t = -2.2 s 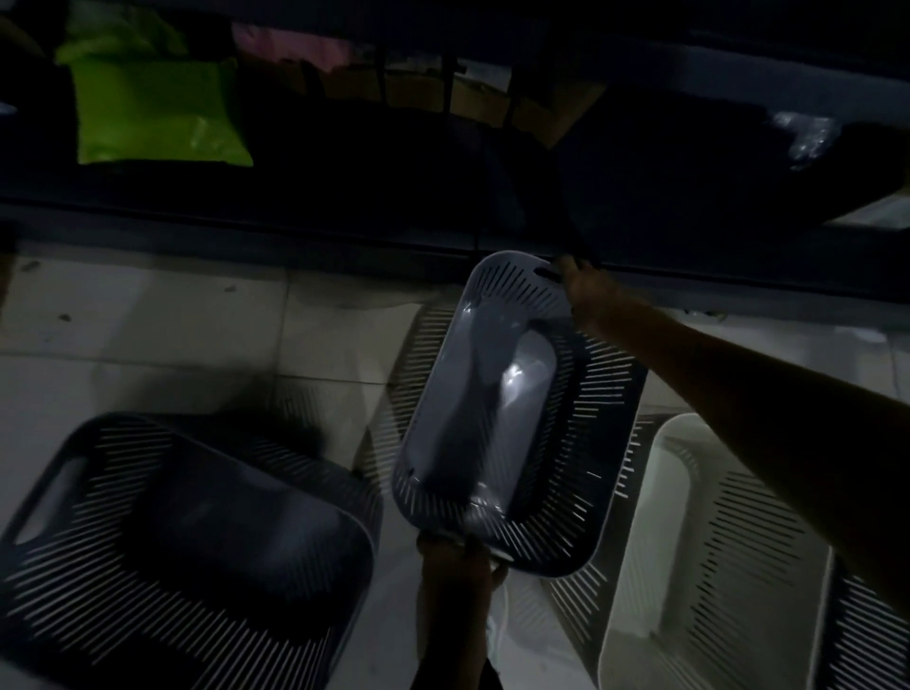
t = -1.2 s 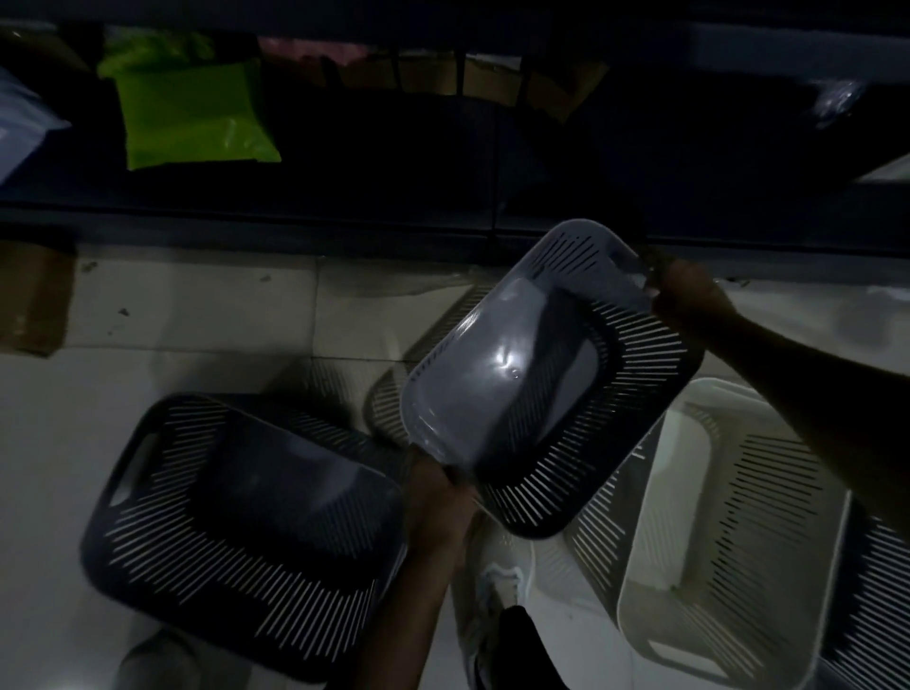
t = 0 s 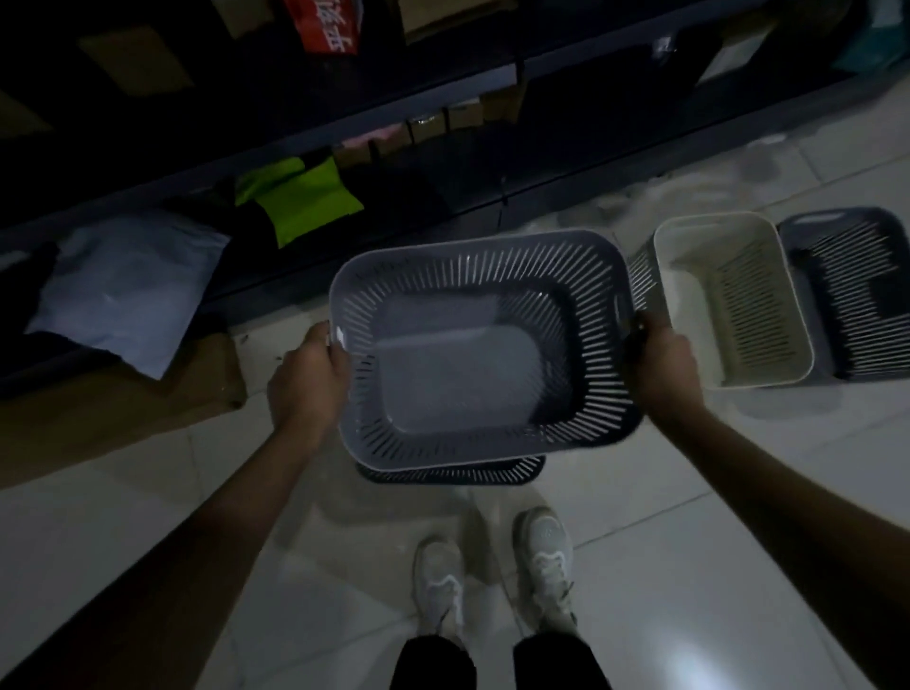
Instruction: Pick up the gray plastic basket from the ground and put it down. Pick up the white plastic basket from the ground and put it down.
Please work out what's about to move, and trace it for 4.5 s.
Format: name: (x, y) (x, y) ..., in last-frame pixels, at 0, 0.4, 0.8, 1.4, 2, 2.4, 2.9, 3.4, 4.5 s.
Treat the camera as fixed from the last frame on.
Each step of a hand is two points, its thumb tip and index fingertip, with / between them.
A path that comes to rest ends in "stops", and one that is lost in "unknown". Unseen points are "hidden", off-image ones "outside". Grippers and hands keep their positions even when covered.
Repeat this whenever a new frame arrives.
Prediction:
gray slotted plastic basket: (483, 351) (455, 403) (453, 413) (447, 411) (440, 398) (452, 412) (454, 426) (451, 430) (418, 423)
left hand: (337, 334)/(333, 330) (300, 393)/(304, 386) (301, 406)/(307, 413) (311, 394)/(307, 411) (317, 370)/(312, 390) (333, 385)/(331, 395) (346, 416)/(338, 416) (369, 436)/(343, 399) (765, 261)/(754, 242)
right hand: (626, 339)/(623, 323) (586, 420)/(584, 407) (578, 433)/(582, 415) (560, 423)/(569, 406) (559, 413)/(567, 395) (558, 422)/(565, 403) (542, 428)/(541, 408) (521, 443)/(547, 387) (850, 383)/(858, 402)

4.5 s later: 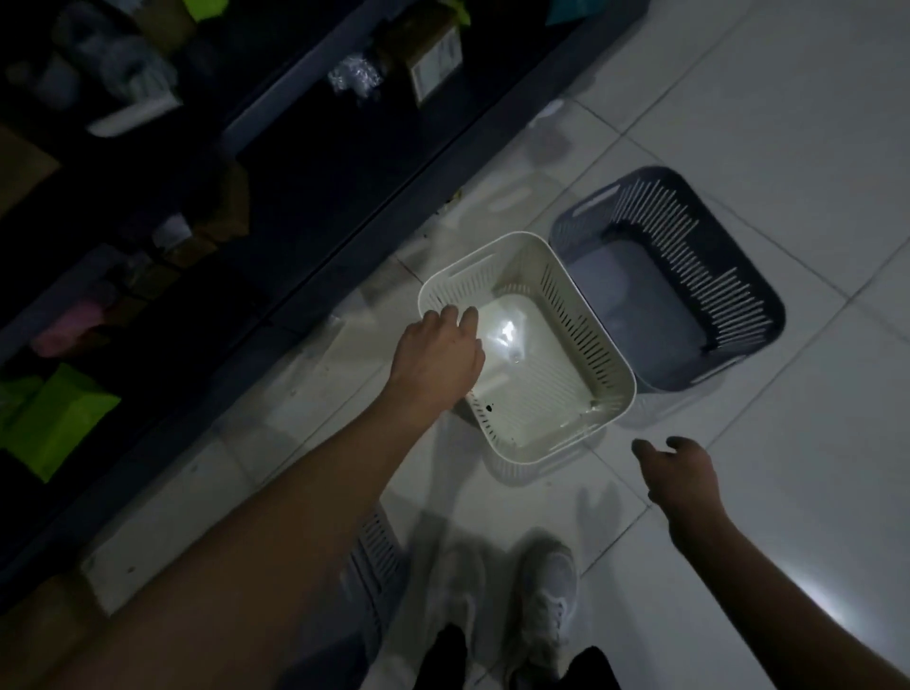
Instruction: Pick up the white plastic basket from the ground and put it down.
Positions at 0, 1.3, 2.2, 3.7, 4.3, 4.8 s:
white slotted plastic basket: (529, 349) (512, 336) (339, 490) outside (198, 667) (248, 631)
left hand: (472, 343)/(464, 314) (407, 274)/(420, 256) (112, 617)/(112, 562) outside outside outside
right hand: (637, 438)/(671, 440) (588, 417)/(604, 389) (496, 438)/(507, 430) (231, 685)/(206, 677) (275, 647)/(260, 641) (300, 614)/(296, 568)

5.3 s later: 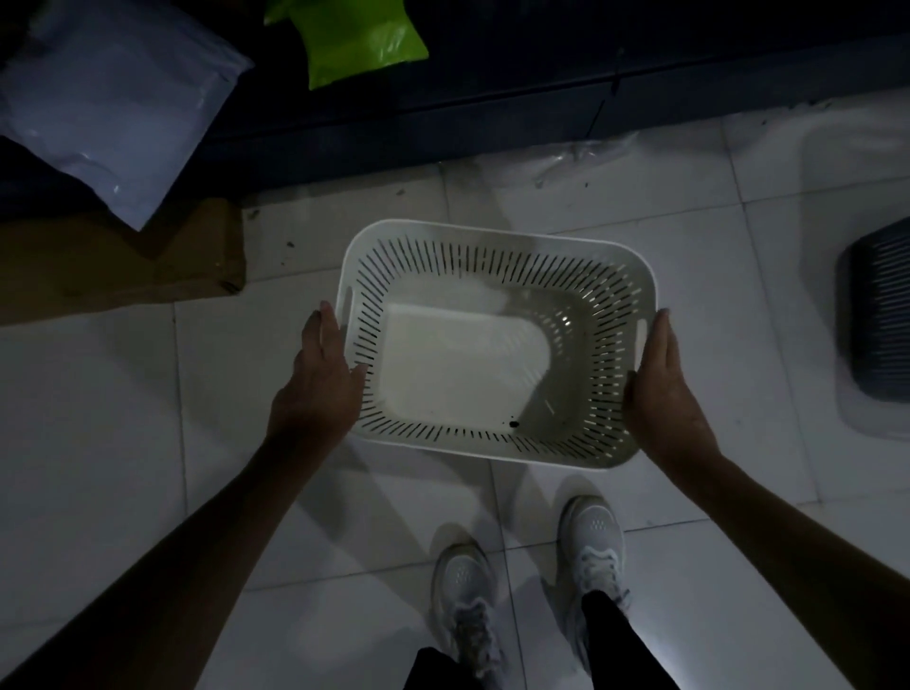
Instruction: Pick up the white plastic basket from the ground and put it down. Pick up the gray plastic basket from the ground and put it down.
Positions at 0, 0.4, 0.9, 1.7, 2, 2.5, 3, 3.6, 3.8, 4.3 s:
gray slotted plastic basket: (882, 313) (882, 313) (882, 313) (869, 348) (842, 352) (891, 328) outside (844, 219) (773, 209) (503, 277)
left hand: (365, 365)/(328, 303) (554, 275)/(529, 200) outside outside outside outside outside outside outside (143, 184)/(176, 113)
right hand: (597, 396)/(651, 310) (838, 359)/(879, 323) outside outside outside outside outside outside outside (796, 193)/(841, 80)

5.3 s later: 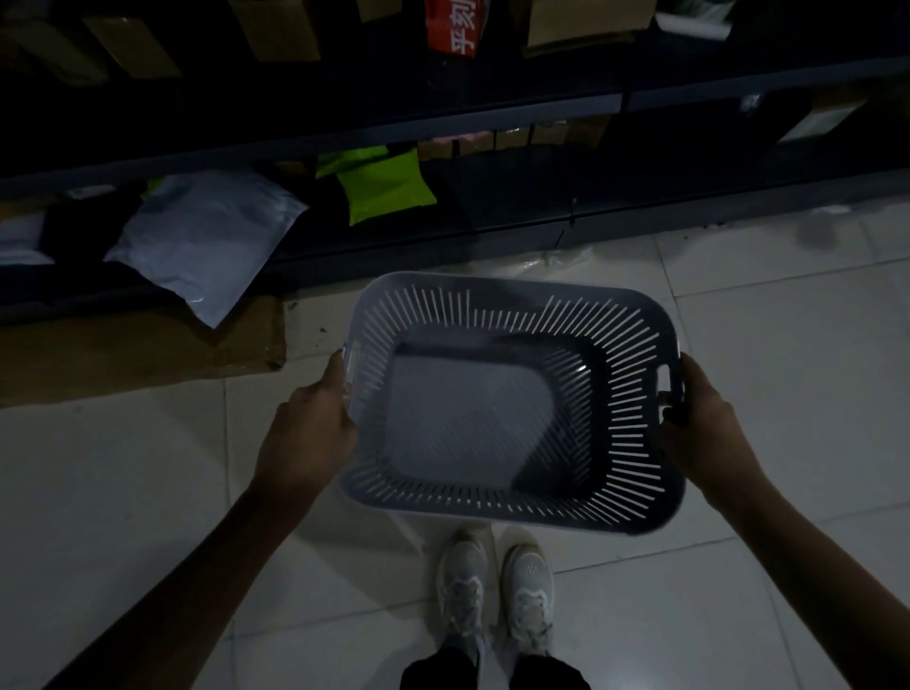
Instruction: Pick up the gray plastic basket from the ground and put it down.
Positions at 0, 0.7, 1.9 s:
gray slotted plastic basket: (512, 403) (500, 415) (495, 420)
left hand: (341, 408)/(342, 338) (337, 426)/(340, 358) (377, 431)/(367, 387)
right hand: (638, 406)/(658, 352) (629, 420)/(643, 367) (590, 430)/(622, 385)

